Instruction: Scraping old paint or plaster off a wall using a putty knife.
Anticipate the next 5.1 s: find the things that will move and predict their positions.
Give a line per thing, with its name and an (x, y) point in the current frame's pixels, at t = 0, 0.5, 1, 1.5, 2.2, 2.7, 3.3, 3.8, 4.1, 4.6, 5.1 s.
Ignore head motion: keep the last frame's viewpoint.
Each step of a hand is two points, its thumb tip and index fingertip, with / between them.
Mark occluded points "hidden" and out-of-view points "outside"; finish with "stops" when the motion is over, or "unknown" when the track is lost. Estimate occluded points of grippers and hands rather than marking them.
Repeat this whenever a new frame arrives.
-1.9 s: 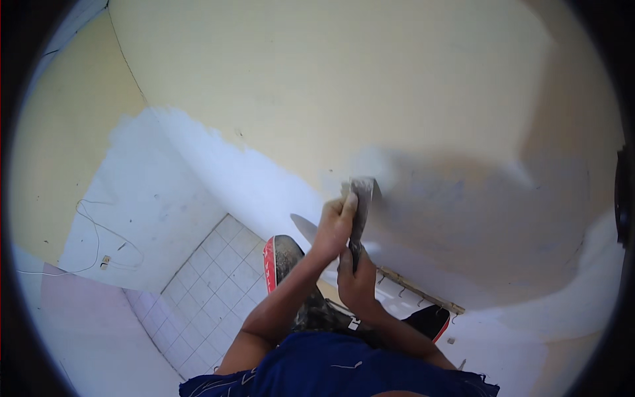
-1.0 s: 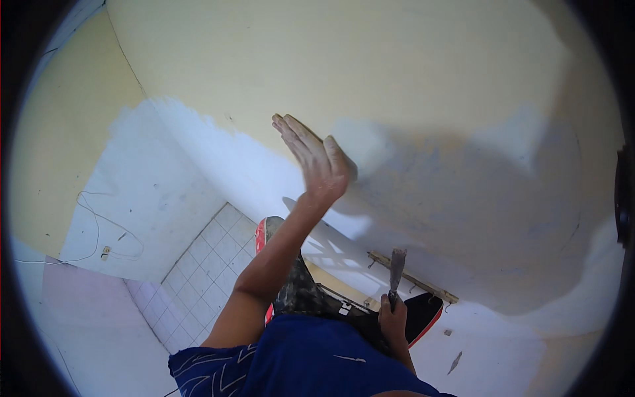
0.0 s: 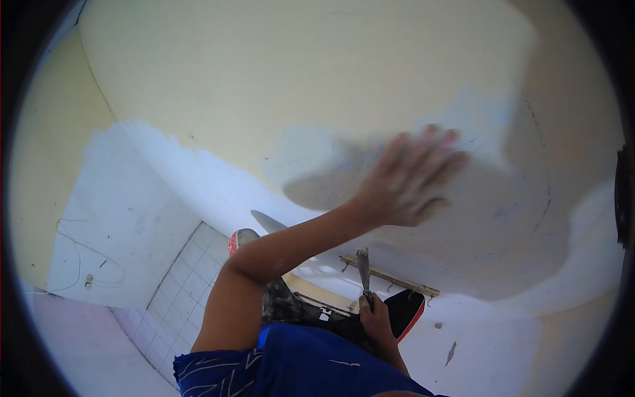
metal putty knife with black handle: (365, 278) (365, 262) (383, 228) (379, 210) (373, 219) (377, 211) (379, 219) (380, 207) (376, 217) (378, 204) (375, 206)
left hand: (449, 206)/(456, 154) (334, 243)/(330, 223) (377, 193)/(385, 212) (376, 168)/(375, 198) (370, 172)/(372, 205) (376, 165)/(380, 198) (377, 170)/(375, 205) (378, 157)/(383, 191) (373, 169)/(370, 202) (375, 154)/(375, 190) (370, 160)/(369, 195)
right hand: (362, 299)/(363, 306) (361, 285)/(360, 284) (370, 254)/(361, 253) (363, 240)/(355, 239) (355, 250)/(349, 245) (360, 245)/(354, 250) (358, 249)/(356, 252) (357, 240)/(354, 237) (355, 247)/(353, 244) (355, 240)/(352, 238) (354, 242)/(351, 235)

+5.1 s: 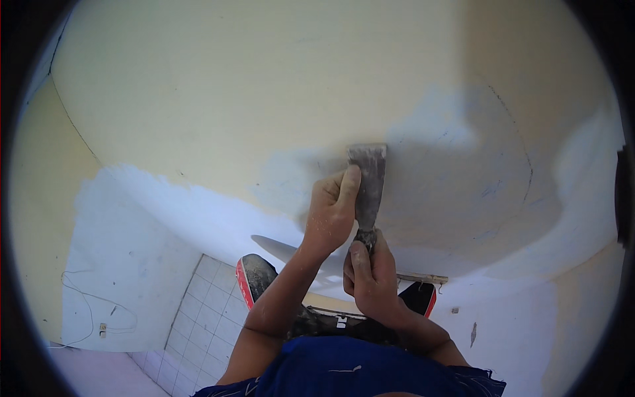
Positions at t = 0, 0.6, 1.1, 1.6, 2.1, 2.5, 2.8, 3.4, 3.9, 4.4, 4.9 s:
metal putty knife with black handle: (366, 210) (360, 222) (360, 211) (359, 205) (360, 205) (356, 203) (356, 204) (351, 203) (345, 211) (345, 217) (345, 209)
left hand: (354, 169)/(358, 201) (349, 180)/(348, 210) (347, 168)/(351, 200) (348, 156)/(363, 190) (346, 158)/(357, 192) (345, 157)/(343, 194) (340, 159)/(352, 193) (334, 153)/(338, 190) (330, 169)/(331, 203) (330, 170)/(331, 204) (327, 163)/(330, 200)
right hand: (353, 247)/(349, 241) (346, 253)/(345, 256) (347, 245)/(348, 248) (345, 243)/(344, 242) (345, 241)/(346, 243) (344, 241)/(344, 243) (342, 238)/(343, 241) (336, 240)/(338, 243) (332, 246)/(335, 249) (332, 249)/(334, 252) (332, 244)/(334, 246)

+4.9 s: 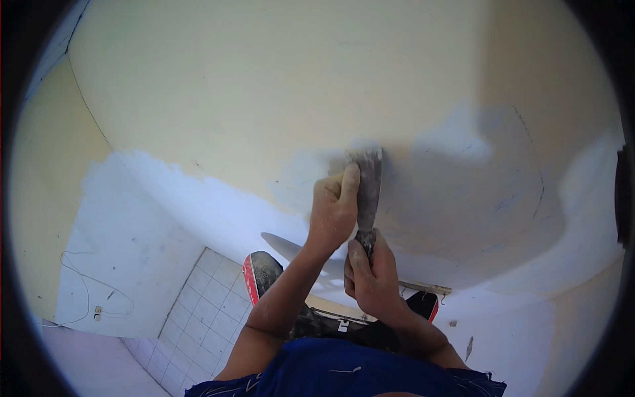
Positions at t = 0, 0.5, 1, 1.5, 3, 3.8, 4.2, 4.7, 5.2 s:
metal putty knife with black handle: (366, 211) (364, 205) (360, 196) (361, 200) (351, 214) (404, 282) (396, 287) (380, 237) (358, 199)
left hand: (354, 165)/(352, 201) (350, 153)/(352, 192) (345, 143)/(349, 184) (345, 153)/(349, 190) (335, 169)/(336, 203) (338, 123)/(286, 92) (379, 211)/(382, 180) (370, 239)/(374, 226) (343, 160)/(351, 198)
right hand: (351, 245)/(352, 247) (346, 239)/(348, 240) (346, 229)/(346, 235) (345, 234)/(348, 239) (336, 245)/(336, 245) (389, 306)/(392, 311) (403, 304)/(396, 311) (380, 270)/(384, 257) (353, 236)/(357, 222)

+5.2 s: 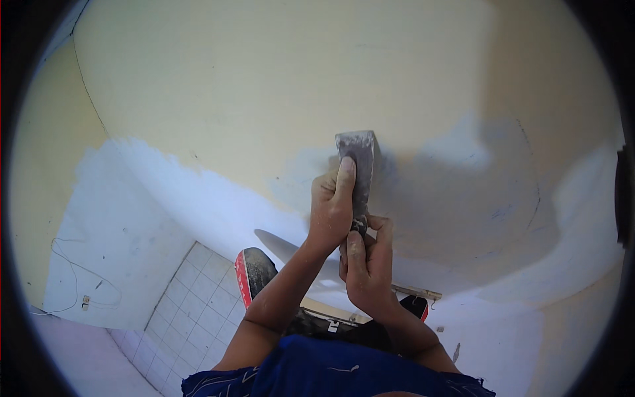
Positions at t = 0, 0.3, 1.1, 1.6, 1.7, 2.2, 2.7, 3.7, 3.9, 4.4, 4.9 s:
metal putty knife with black handle: (359, 200) (357, 211) (364, 209) (377, 262) (389, 252) (382, 227) (382, 208) (383, 221) (424, 213) (439, 214) (421, 196)
left hand: (347, 161)/(353, 199) (349, 168)/(354, 205) (357, 169)/(360, 205) (369, 234)/(372, 246) (392, 228)/(389, 239) (379, 187)/(378, 209) (379, 166)/(387, 196) (373, 182)/(378, 208) (390, 200)/(394, 219) (422, 185)/(432, 216) (401, 160)/(407, 197)
right hand: (353, 236)/(357, 222) (347, 243)/(351, 232) (358, 241)/(362, 231) (377, 286)/(372, 286) (378, 277)/(386, 270) (369, 252)/(366, 257) (363, 246)/(363, 251) (382, 247)/(375, 250) (431, 246)/(433, 239) (446, 253)/(453, 222) (429, 240)/(438, 207)

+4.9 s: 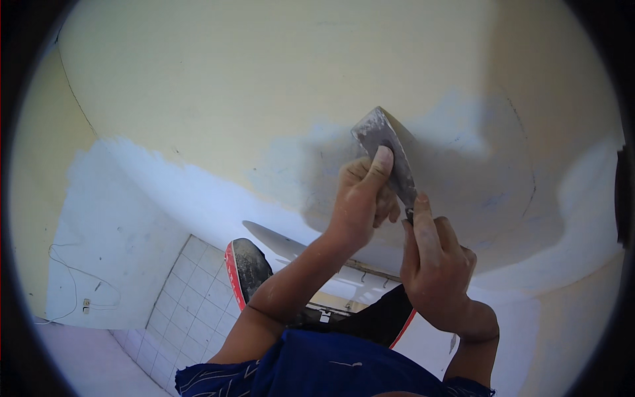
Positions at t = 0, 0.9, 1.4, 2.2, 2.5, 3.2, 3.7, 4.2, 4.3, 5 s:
metal putty knife with black handle: (403, 186) (387, 261) (364, 299) (369, 299) (373, 303) (358, 295) (389, 287) (390, 232) stops
left hand: (380, 147)/(387, 187) (323, 185)/(326, 190) (416, 207)/(406, 165) (416, 225)/(428, 192) (416, 226)/(432, 196) (415, 224)/(429, 198) (404, 229)/(420, 209) (390, 204)/(388, 216) (390, 196)/(388, 211) (392, 195)/(383, 211)
right hand: (413, 233)/(422, 197) (385, 282)/(395, 281) (359, 314)/(362, 315) (363, 309)/(367, 315) (365, 314)/(367, 318) (352, 306)/(355, 311) (377, 294)/(381, 297) (372, 256)/(373, 245) (370, 250)/(369, 242) (377, 247)/(374, 245)

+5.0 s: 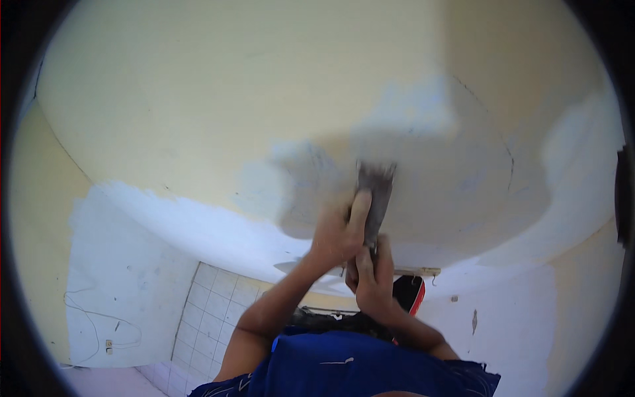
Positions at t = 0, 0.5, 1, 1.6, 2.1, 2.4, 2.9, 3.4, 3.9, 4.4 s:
metal putty knife with black handle: (372, 226) (356, 243) (334, 212) (349, 235) (352, 231) (348, 234) (351, 229) (349, 223) (346, 216) (349, 217)
left hand: (366, 195)/(362, 212) (351, 241)/(356, 245) (321, 179)/(332, 207) (348, 202)/(350, 227) (348, 194)/(351, 224) (344, 196)/(349, 226) (348, 190)/(350, 223) (345, 179)/(351, 213) (342, 172)/(345, 211) (345, 178)/(348, 211)
right hand: (361, 248)/(358, 246) (361, 267)/(369, 260) (341, 251)/(333, 264) (337, 271)/(330, 278) (340, 269)/(335, 279) (337, 272)/(331, 280) (338, 267)/(333, 278) (336, 263)/(332, 275) (330, 263)/(325, 273) (330, 259)/(326, 269)

